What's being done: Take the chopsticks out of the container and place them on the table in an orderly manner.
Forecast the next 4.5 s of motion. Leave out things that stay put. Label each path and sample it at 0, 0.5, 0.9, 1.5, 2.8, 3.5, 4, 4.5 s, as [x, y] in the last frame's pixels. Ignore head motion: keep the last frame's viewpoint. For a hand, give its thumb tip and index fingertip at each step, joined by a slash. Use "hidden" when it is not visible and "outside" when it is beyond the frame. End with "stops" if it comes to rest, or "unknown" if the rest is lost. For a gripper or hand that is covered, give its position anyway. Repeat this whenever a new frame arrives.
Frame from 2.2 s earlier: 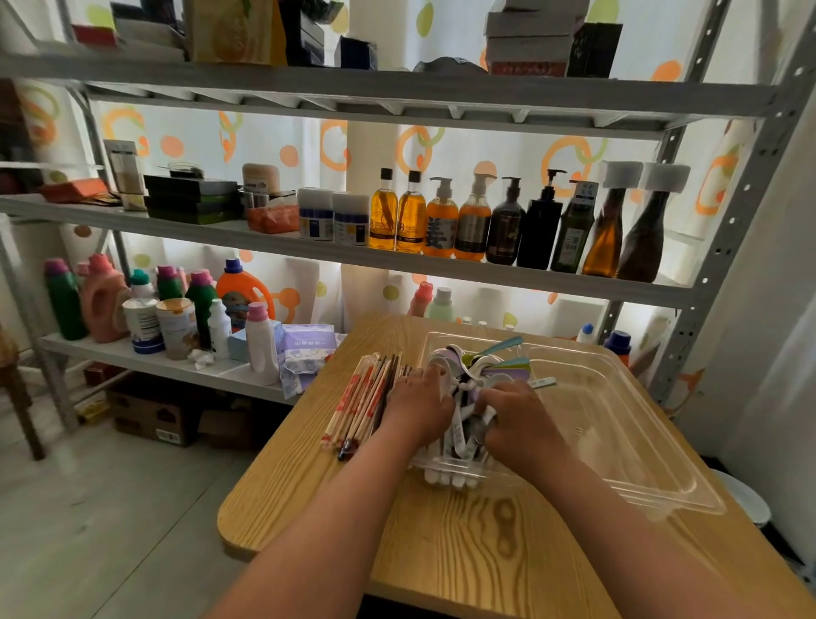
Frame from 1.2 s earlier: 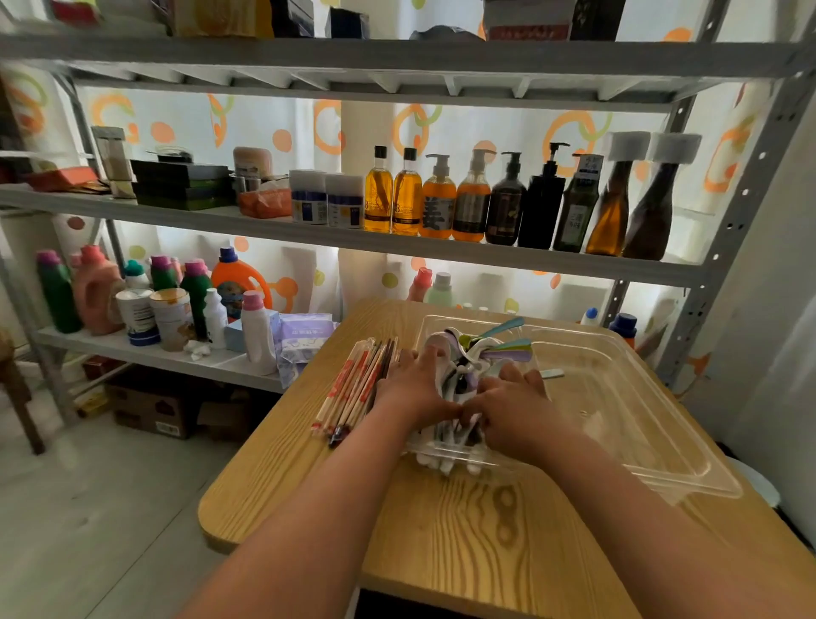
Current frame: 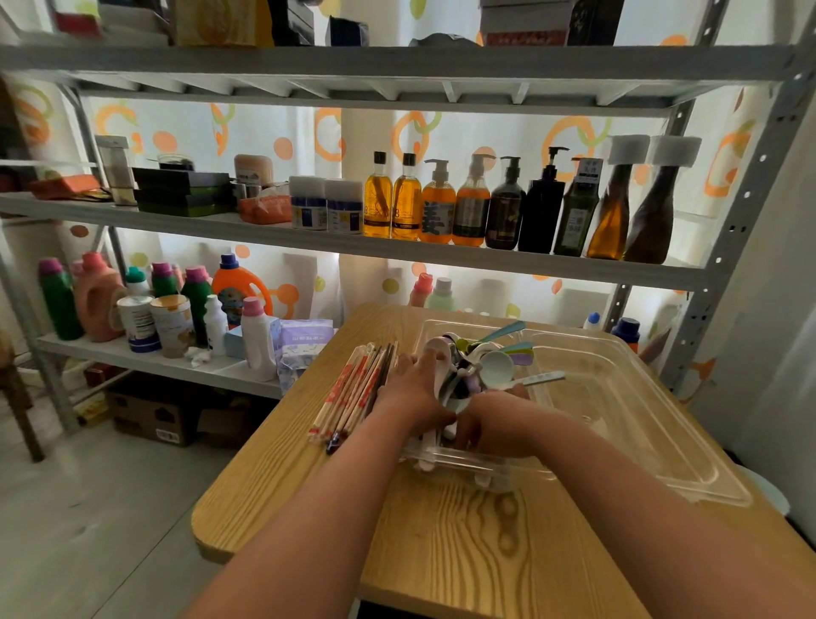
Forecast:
wooden chopstick: hidden hidden hidden [474, 371] [392, 351] [376, 375] [379, 378] hidden
left hand: [457, 416]/[441, 348] [450, 411]/[438, 353] [461, 408]/[441, 345] [448, 375]/[434, 351] [415, 309]/[425, 336] [389, 392]/[369, 388] [394, 370]/[377, 374] [419, 368]/[401, 355]
right hand: [466, 438]/[453, 441] [441, 433]/[452, 437] [480, 452]/[463, 436] [484, 357]/[482, 346] [419, 363]/[397, 335] [483, 366]/[474, 356] [450, 376]/[440, 372] [423, 419]/[436, 385]

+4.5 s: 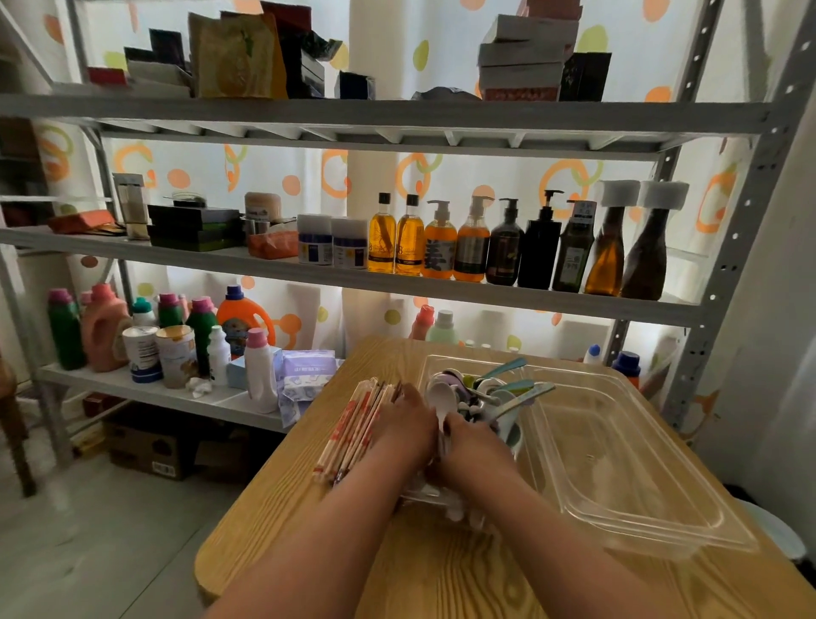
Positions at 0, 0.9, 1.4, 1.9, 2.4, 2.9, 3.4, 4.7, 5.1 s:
left hand: [423, 406]/[405, 392] [441, 441]/[407, 392] [440, 450]/[407, 385] [434, 436]/[409, 393] [443, 411]/[410, 388] [455, 443]/[426, 382] [461, 440]/[432, 375] [444, 444]/[420, 381] [445, 430]/[420, 383]
right hand: [427, 458]/[440, 423] [441, 457]/[468, 428] [468, 439]/[482, 418] [472, 441]/[481, 421] [470, 423]/[464, 426] [492, 401]/[473, 401] [548, 424]/[545, 412] [528, 439]/[530, 407] [523, 438]/[528, 406]

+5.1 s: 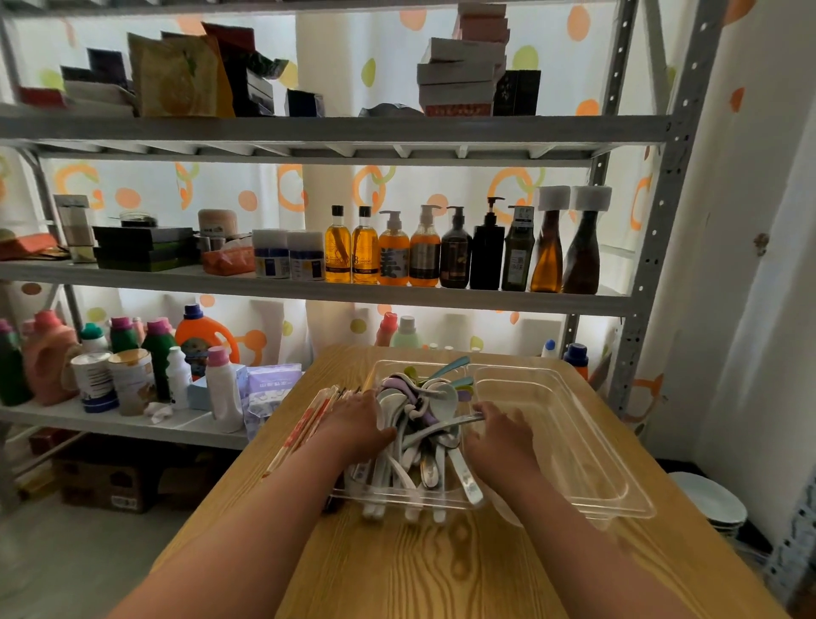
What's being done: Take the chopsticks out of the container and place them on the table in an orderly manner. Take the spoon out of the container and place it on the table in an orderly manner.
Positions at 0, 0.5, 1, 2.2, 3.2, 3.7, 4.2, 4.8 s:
small white plastic spoon: hidden hidden hidden [421, 372] [610, 414] hidden hidden hidden
left hand: [399, 428]/[375, 385] [377, 390]/[375, 375] [377, 385]/[374, 377] [382, 378]/[377, 375] [564, 458]/[555, 439] [547, 468]/[542, 464] [548, 465]/[546, 455] [549, 464]/[548, 456]
right hand: [468, 427]/[473, 397] [379, 439]/[378, 431] [379, 442]/[380, 435] [417, 392]/[415, 389] [610, 418]/[607, 420] [586, 430]/[576, 435] stops

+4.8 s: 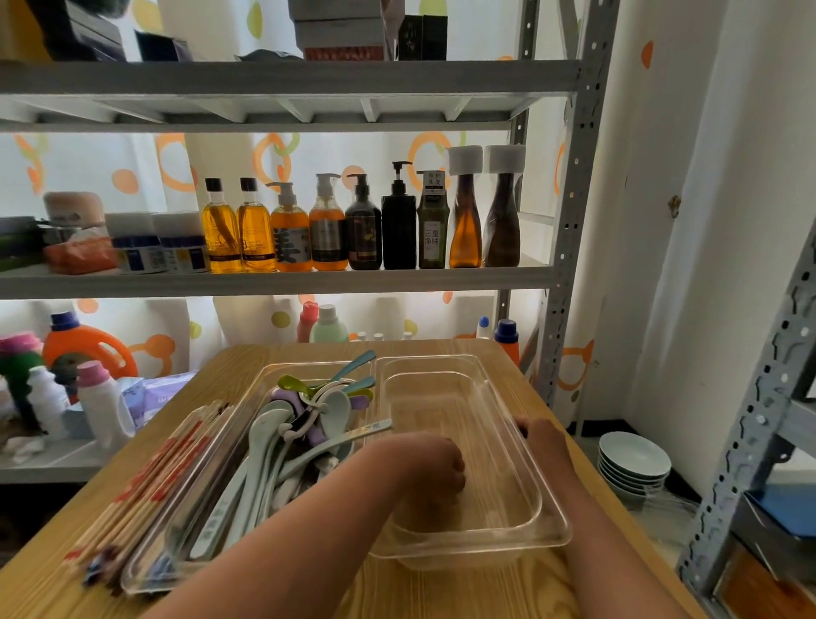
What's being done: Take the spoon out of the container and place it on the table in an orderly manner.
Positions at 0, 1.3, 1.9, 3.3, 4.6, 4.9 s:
left hand: [459, 474]/[462, 460] [297, 414]/[308, 412] [256, 427]/[271, 422] [239, 423]/[263, 413] [299, 426]/[291, 414] [295, 390]/[291, 385]
right hand: [502, 426]/[493, 428] [384, 405]/[379, 392] [251, 495]/[255, 476] [260, 451]/[270, 433] [340, 418]/[341, 415] [349, 421]/[353, 419]

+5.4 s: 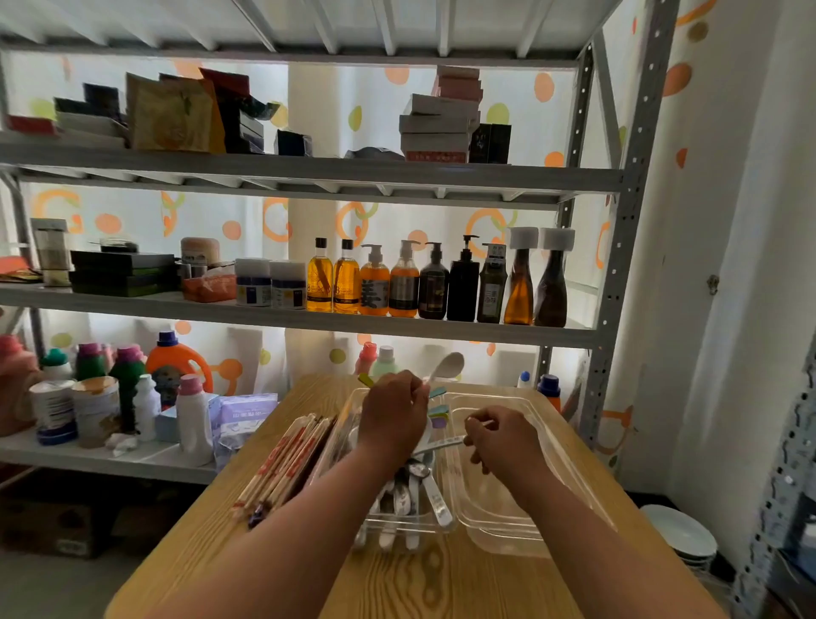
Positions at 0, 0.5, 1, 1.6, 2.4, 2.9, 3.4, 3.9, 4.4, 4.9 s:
small white plastic spoon: [436, 374] [520, 410] [568, 404] [561, 437] hidden hidden hidden hidden hidden hidden
left hand: [425, 380]/[419, 385] [514, 425]/[508, 422] [495, 443]/[487, 413] [479, 451]/[470, 430] [479, 446]/[473, 428] [479, 447]/[471, 429] [481, 446]/[474, 426] [495, 426]/[482, 414] [416, 409]/[423, 398] [411, 410]/[416, 405]
right hand: [469, 417]/[463, 421] [503, 419]/[496, 425] [572, 418]/[564, 418] [560, 467]/[557, 461] [561, 474]/[557, 482] [558, 479]/[550, 480] [558, 481]/[552, 481] [578, 445]/[565, 440] [523, 406]/[514, 400] [495, 411]/[486, 405]

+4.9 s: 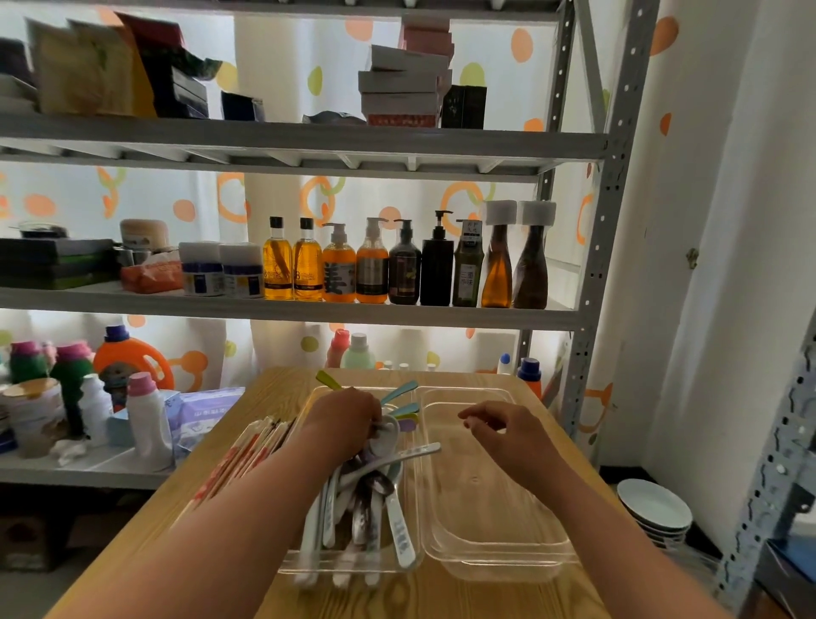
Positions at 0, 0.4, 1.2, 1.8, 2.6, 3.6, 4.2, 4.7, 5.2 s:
small white plastic spoon: hidden hidden hidden hidden [385, 375] [542, 418] [544, 438] hidden hidden
left hand: [376, 412]/[382, 405] [363, 391]/[368, 381] [370, 392]/[365, 397] [374, 381]/[367, 383] [375, 390]/[358, 391] [456, 405]/[437, 436] [466, 454]/[428, 445] [444, 450]/[435, 435] [446, 450]/[436, 434]
right hand: [469, 412]/[458, 404] [459, 426]/[448, 419] [454, 431]/[442, 425] [447, 411]/[436, 406] [439, 415]/[428, 409] [542, 425]/[541, 412] [546, 472]/[546, 462] unknown

